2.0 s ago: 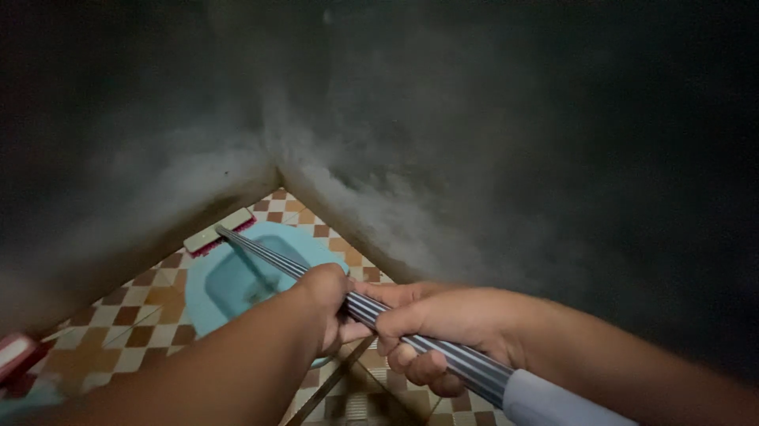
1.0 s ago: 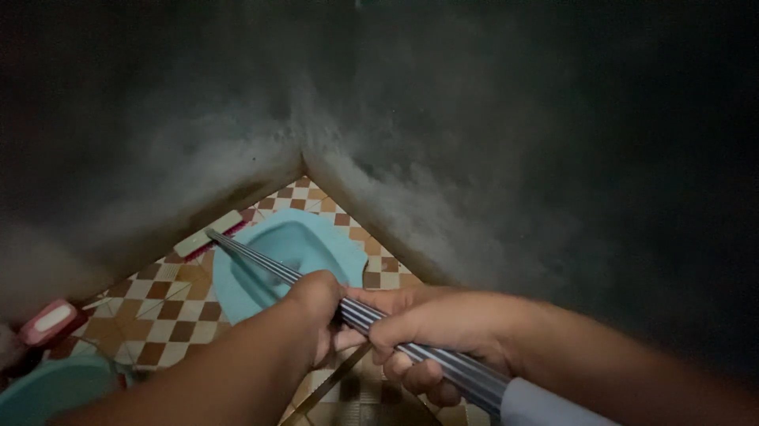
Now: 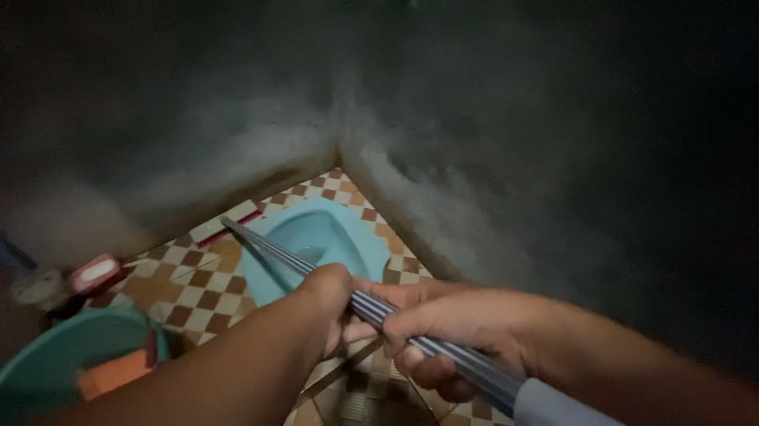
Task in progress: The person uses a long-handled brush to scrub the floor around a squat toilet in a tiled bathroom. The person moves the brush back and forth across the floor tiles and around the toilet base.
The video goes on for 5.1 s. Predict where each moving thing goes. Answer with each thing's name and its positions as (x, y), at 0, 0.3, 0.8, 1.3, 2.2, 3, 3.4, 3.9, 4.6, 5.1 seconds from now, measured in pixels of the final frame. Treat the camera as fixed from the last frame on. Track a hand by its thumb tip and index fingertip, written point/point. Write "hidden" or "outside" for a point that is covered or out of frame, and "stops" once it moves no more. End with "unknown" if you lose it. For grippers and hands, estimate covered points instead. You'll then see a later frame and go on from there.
long-handled scrub brush with striped pole: (370, 308) (379, 305) (433, 284) (374, 309) (415, 290) (453, 284) (388, 298) (436, 296) (356, 324) (409, 302)
left hand: (355, 287)/(378, 285) (364, 281)/(378, 280) (420, 268)/(435, 268) (360, 289)/(371, 288) (402, 270)/(421, 272) (438, 257)/(446, 257) (369, 278)/(376, 278) (418, 273)/(430, 272) (339, 301)/(345, 296) (395, 276)/(418, 272)
right hand: (397, 352)/(333, 284) (401, 342)/(351, 279) (460, 321)/(410, 266) (403, 352)/(345, 281) (444, 325)/(393, 268) (478, 318)/(431, 260) (422, 339)/(357, 268) (463, 336)/(406, 281) (383, 374)/(309, 311) (434, 347)/(387, 277)

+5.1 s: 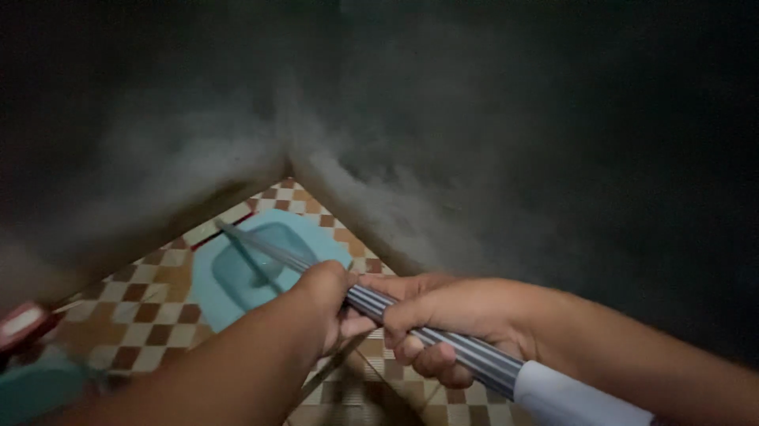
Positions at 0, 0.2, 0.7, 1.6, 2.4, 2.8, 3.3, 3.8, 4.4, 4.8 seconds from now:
long-handled scrub brush with striped pole: (370, 303) (395, 295) (361, 316) (383, 295) (421, 283) (384, 297) (317, 354) (387, 361) (353, 410) (347, 407)
left hand: (356, 279)/(378, 273) (379, 265)/(390, 269) (340, 290)/(350, 291) (360, 276)/(375, 272) (402, 260)/(410, 260) (364, 280)/(379, 273) (288, 330)/(299, 327) (348, 337)/(356, 327) (310, 394)/(322, 369) (310, 377)/(329, 360)
right hand: (395, 344)/(345, 282) (417, 337)/(364, 291) (391, 359)/(327, 293) (404, 335)/(349, 279) (448, 319)/(391, 269) (418, 333)/(347, 288) (357, 402)/(261, 355) outside/(343, 382) outside/(296, 417) outside/(287, 410)

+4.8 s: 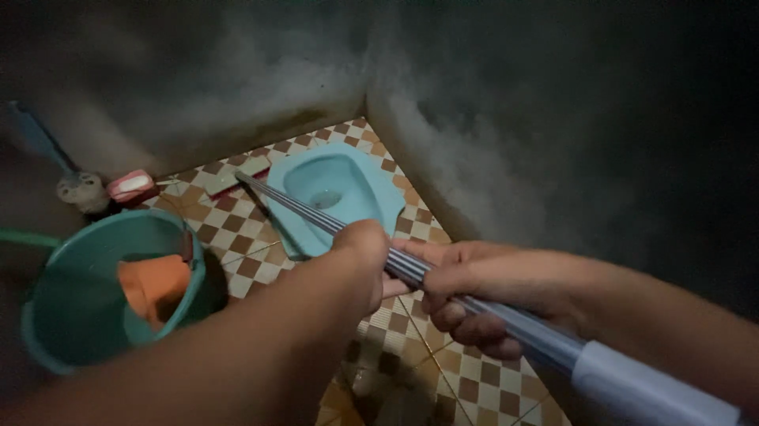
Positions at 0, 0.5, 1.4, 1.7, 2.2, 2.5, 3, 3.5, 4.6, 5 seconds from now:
long-handled scrub brush with striped pole: (407, 267) (342, 284) (353, 290) (384, 274) (365, 282) (359, 287) (413, 277) (378, 317) (408, 382) (436, 425)
left hand: (377, 245)/(392, 242) (316, 269)/(333, 257) (329, 264)/(339, 259) (355, 251)/(370, 248) (345, 263)/(354, 253) (331, 269)/(344, 256) (386, 251)/(398, 246) (349, 288)/(363, 278) (384, 342)/(391, 327) (389, 380)/(398, 356)
right hand: (432, 310)/(364, 249) (372, 330)/(292, 274) (384, 334)/(307, 287) (413, 313)/(346, 264) (384, 323)/(329, 263) (388, 330)/(313, 273) (446, 321)/(373, 259) (408, 370)/(338, 291) outside/(364, 395) outside

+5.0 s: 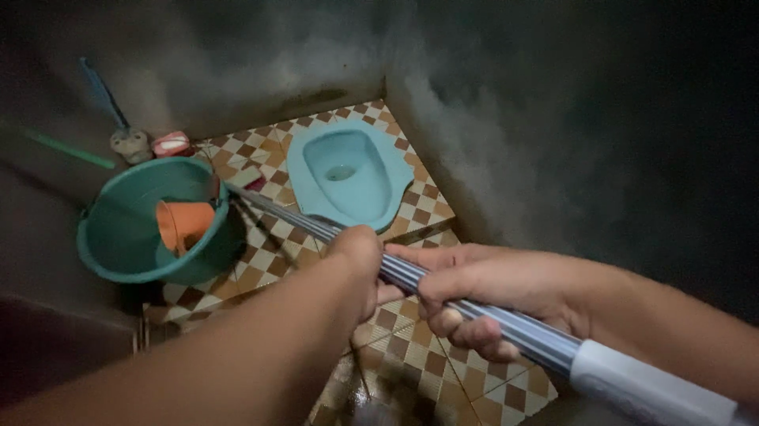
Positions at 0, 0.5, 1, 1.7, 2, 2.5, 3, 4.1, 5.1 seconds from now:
long-handled scrub brush with striped pole: (403, 275) (387, 290) (348, 354) outside outside (355, 369) (350, 351) (333, 318) outside
left hand: (371, 249)/(382, 241) (353, 258)/(368, 254) (331, 307)/(350, 307) (352, 384)/(385, 385) (358, 393)/(378, 404) (332, 323)/(364, 326) (331, 305)/(357, 305) (316, 280)/(345, 273) outside
right hand: (421, 311)/(365, 265) (405, 339)/(351, 272) outside/(315, 324) outside/(342, 418) outside outside/(315, 363) (346, 421)/(297, 347) (325, 388)/(303, 292) outside

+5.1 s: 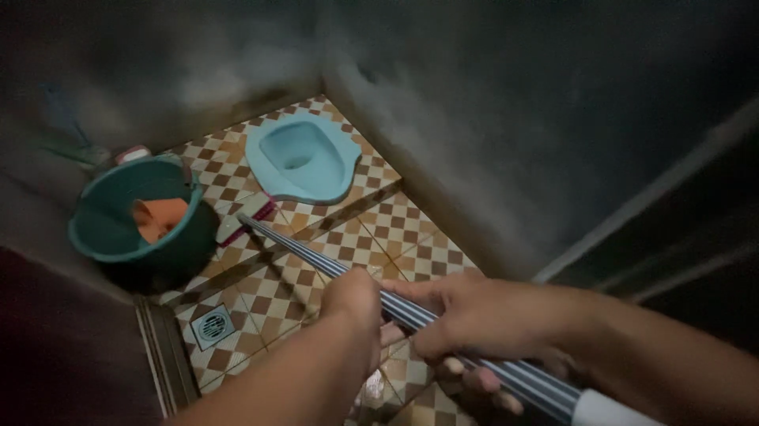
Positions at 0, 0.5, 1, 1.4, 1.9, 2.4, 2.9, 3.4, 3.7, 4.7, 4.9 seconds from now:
long-handled scrub brush with striped pole: (404, 312) (409, 358) (376, 370) (402, 372) (433, 381) (392, 387) (440, 365) (387, 377) (432, 366) (446, 374) (404, 372)
left hand: (368, 279)/(391, 275) (367, 305)/(392, 311) (342, 320)/(361, 329) (366, 325)/(386, 332) (393, 333)/(413, 335) (358, 353)/(375, 347) (404, 315)/(423, 327) (352, 342)/(375, 341) (405, 329)/(421, 330) (412, 337)/(431, 334) (376, 339)/(392, 335)
right hand: (428, 356)/(372, 287) (429, 418)/(379, 322) outside/(350, 340) outside/(369, 349) outside/(401, 347) outside/(362, 360) outside/(402, 344) outside/(360, 356) outside/(412, 338) outside/(413, 345) outside/(378, 343)

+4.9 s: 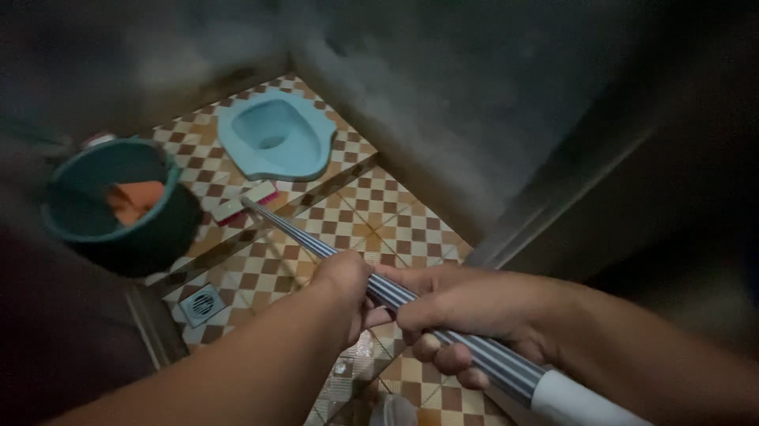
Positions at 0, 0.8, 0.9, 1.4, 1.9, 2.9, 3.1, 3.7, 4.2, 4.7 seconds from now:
long-handled scrub brush with striped pole: (389, 293) (408, 289) (389, 290) (414, 301) (382, 292) (383, 297) (425, 301) (390, 282) (449, 291) (395, 293)
left hand: (362, 273)/(377, 269) (378, 266)/(397, 265) (362, 271)/(382, 267) (384, 270)/(399, 275) (349, 265)/(374, 273) (355, 270)/(371, 272) (388, 274)/(413, 272) (353, 260)/(376, 263) (413, 266)/(428, 266) (364, 273)/(376, 267)
right hand: (408, 339)/(364, 271) (424, 334)/(372, 281) (406, 334)/(363, 271) (435, 341)/(380, 293) (395, 339)/(348, 285) (396, 341)/(355, 283) (449, 341)/(401, 277) (405, 325)/(366, 266) (471, 330)/(412, 288) (423, 337)/(375, 272)

